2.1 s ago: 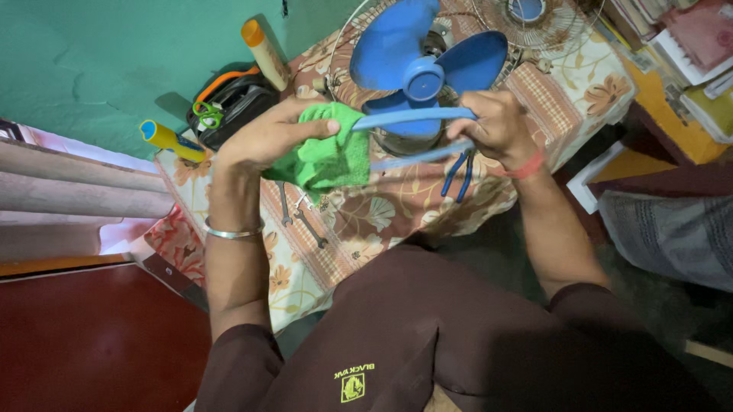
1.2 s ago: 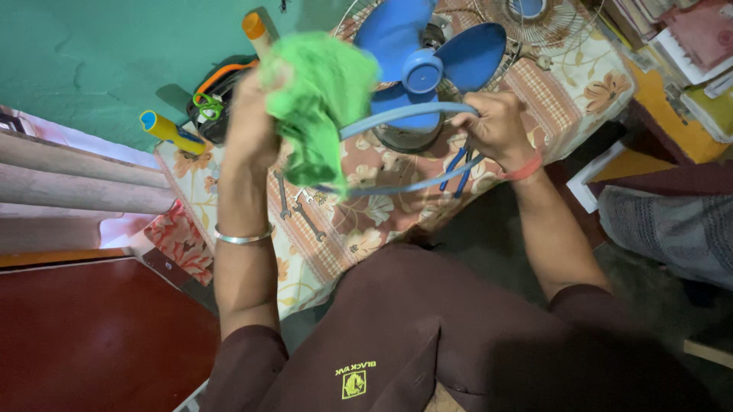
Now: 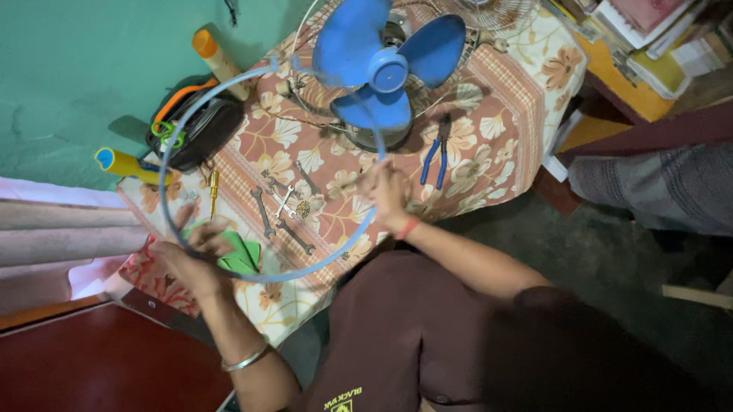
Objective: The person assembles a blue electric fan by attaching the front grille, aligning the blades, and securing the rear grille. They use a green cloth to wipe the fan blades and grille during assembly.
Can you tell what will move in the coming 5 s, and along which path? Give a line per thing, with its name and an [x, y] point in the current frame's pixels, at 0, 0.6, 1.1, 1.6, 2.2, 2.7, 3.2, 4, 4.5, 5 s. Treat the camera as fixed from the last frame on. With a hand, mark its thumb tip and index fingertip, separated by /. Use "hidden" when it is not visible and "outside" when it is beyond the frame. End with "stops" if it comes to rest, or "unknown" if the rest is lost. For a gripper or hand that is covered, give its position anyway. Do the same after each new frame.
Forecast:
blue plastic fan rim ring: [273, 172] [245, 210] [361, 92] [388, 62] [382, 44] [402, 42] [407, 42] [407, 39] [410, 38] [414, 38]
left hand: [151, 245]/[187, 206] [148, 214]/[157, 205] [267, 135]/[270, 138] [305, 113]/[305, 109] [298, 102]/[296, 101] [308, 96]/[303, 93] [313, 97]/[305, 91] [315, 95]/[308, 88] [315, 79]/[309, 81] [328, 23]/[316, 12]
right hand: [382, 161]/[375, 181] [330, 214]/[328, 221] [462, 80]/[458, 73] [479, 35]/[492, 17] [473, 16]/[488, 5] [486, 6]/outside outside stops

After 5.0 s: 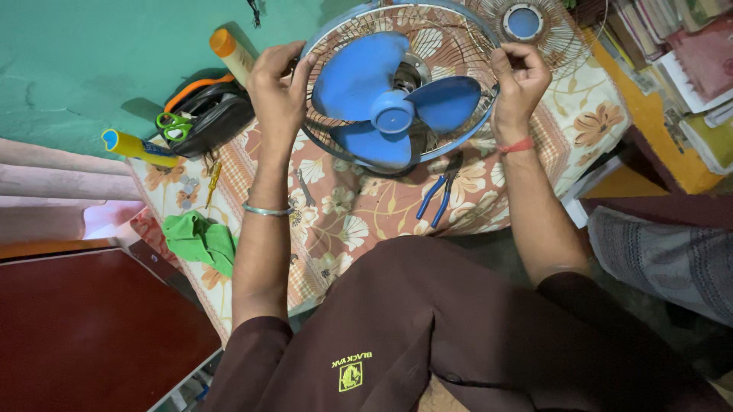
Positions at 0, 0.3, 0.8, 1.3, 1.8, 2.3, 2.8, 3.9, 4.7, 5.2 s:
blue plastic fan rim ring: [400, 82] [397, 79] [395, 83] [389, 81] stops
left hand: [312, 57]/[302, 44] [313, 55]/[303, 42] [314, 54]/[305, 38] [313, 54]/[305, 36] [324, 47]/[312, 23] outside outside outside stops
right hand: [496, 51]/[502, 49] [495, 52]/[502, 49] [456, 11]/outside outside outside outside [373, 10]/outside [370, 7]/outside stops

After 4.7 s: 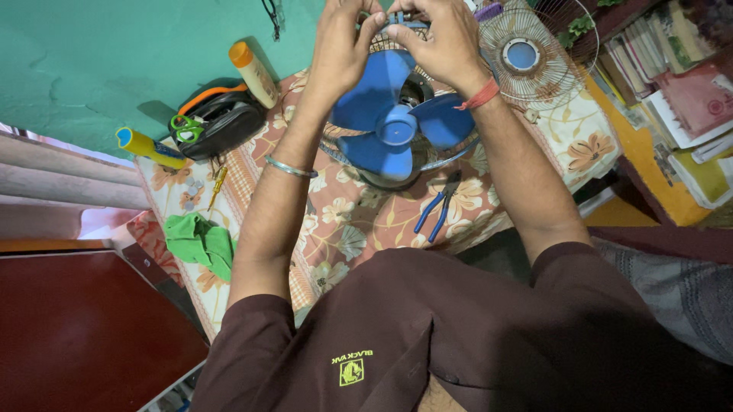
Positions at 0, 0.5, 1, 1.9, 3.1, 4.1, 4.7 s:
left hand: [381, 17]/[372, 14] [384, 16]/[373, 17] [384, 15]/[374, 14] [387, 22]/[373, 16] [378, 35]/[364, 14] [356, 50]/[355, 32] [301, 144]/[288, 136]
right hand: [390, 33]/[396, 11] [390, 31]/[397, 11] [390, 33]/[399, 12] [390, 32]/[399, 12] [394, 35]/[398, 14] [468, 45]/[472, 33] [503, 69]/[521, 55]

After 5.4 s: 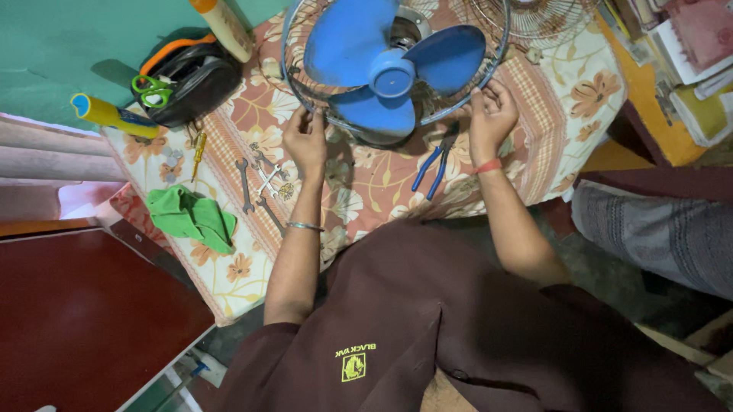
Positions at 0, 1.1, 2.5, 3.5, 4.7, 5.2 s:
blue plastic fan rim ring: [396, 40] [357, 46] stops
wire front fan grille with blue hub: [527, 3] [527, 3] [582, 137] [346, 173] [357, 81] [340, 119]
left hand: [318, 111]/[312, 103] [284, 122]/[290, 132] [323, 151]/[304, 122] [267, 202]/[241, 167] [270, 78]/[232, 60] [241, 149]/[231, 120]
right hand: [476, 90]/[483, 80] [533, 53]/[563, 11] [694, 153]/[699, 135] [456, 145]/[453, 103] [458, 46]/[471, 24] [441, 108]/[451, 84]

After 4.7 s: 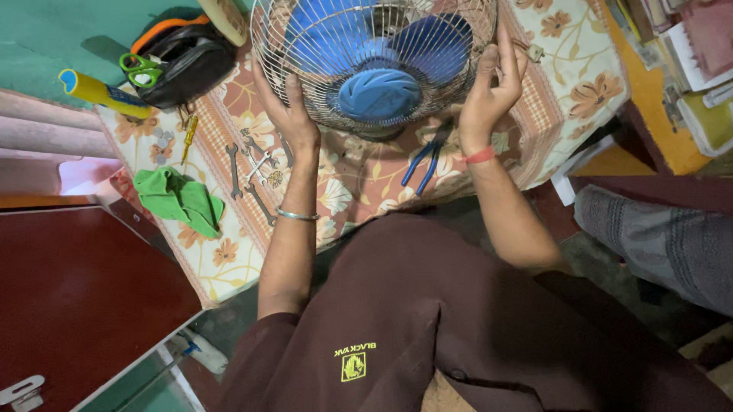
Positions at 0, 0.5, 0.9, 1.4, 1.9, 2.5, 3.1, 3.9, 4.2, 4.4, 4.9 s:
blue plastic fan rim ring: [376, 40] [376, 40] [376, 40] [368, 75] [367, 69] [367, 69] [368, 53] stops
wire front fan grille with blue hub: [377, 78] [358, 118] [312, 231] [342, 228] [338, 208] [318, 203] stops
left hand: [291, 75]/[253, 54] [258, 146]/[248, 114] [212, 223]/[234, 222] [252, 224]/[265, 227] [271, 199]/[269, 185] [257, 162]/[252, 149] [332, 121]/[332, 125] stops
right hand: [487, 50]/[502, 27] [466, 114]/[477, 89] [420, 166]/[423, 151] [406, 126]/[404, 128] [394, 150]/[400, 149] [375, 163]/[375, 156] [400, 131]/[401, 131] [401, 125]/[403, 123] [400, 126]/[402, 123] stops

